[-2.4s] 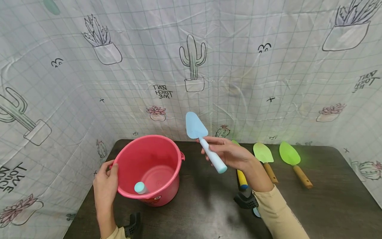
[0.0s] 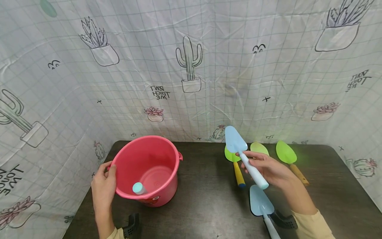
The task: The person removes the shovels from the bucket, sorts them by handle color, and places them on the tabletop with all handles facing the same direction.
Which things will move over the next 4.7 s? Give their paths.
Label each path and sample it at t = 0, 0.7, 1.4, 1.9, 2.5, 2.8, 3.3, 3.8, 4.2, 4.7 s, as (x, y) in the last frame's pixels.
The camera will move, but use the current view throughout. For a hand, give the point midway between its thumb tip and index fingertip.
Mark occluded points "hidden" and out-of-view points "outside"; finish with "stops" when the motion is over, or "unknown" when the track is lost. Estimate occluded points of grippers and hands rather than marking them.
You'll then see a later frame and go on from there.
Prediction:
light blue shovel: (243, 156) (255, 164) (270, 170) (276, 175) (284, 186) (289, 191) (293, 196) (295, 201) (295, 204) (297, 208)
right hand: (249, 158) (261, 165) (275, 171) (282, 176) (290, 186) (295, 190) (300, 193) (300, 201) (302, 206) (304, 210)

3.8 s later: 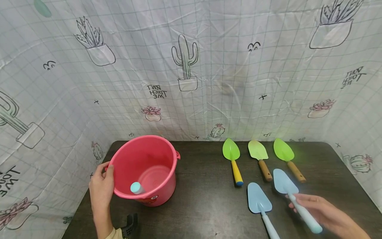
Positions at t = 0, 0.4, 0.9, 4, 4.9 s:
light blue shovel: (292, 198) (292, 201) (294, 205) (284, 209) (284, 209)
right hand: (298, 198) (299, 203) (301, 206) (299, 191) (258, 165)

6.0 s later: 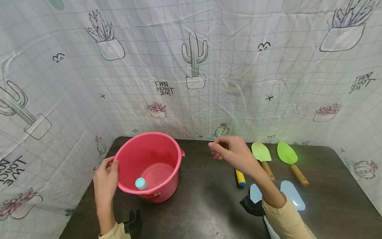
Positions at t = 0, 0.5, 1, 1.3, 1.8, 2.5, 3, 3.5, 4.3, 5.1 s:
light blue shovel: (142, 185) (142, 185) (142, 185) (142, 185) (142, 185) (142, 185) (139, 187) (139, 188) (142, 187) (148, 169)
right hand: (217, 149) (194, 149) (169, 158) (162, 162) (154, 168) (148, 174) (148, 182) (148, 184) (148, 184) (156, 170)

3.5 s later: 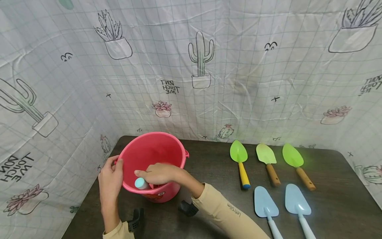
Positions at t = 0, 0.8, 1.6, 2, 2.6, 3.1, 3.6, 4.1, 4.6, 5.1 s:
light blue shovel: (143, 185) (145, 184) (152, 167) (152, 161) (157, 150) (163, 146) (170, 143) (182, 141) (196, 139) (209, 140)
right hand: (152, 182) (151, 181) (160, 167) (164, 159) (170, 154) (172, 152) (181, 149) (191, 147) (205, 145) (218, 145)

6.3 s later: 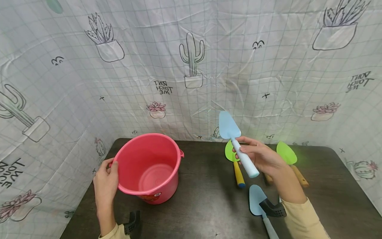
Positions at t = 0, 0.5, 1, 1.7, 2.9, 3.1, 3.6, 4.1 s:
light blue shovel: (235, 143) (243, 153) (259, 161) (272, 167) (318, 188) (324, 192) (332, 203) (334, 208)
right hand: (243, 145) (251, 154) (264, 159) (279, 169) (326, 188) (332, 192) (334, 202) (335, 209)

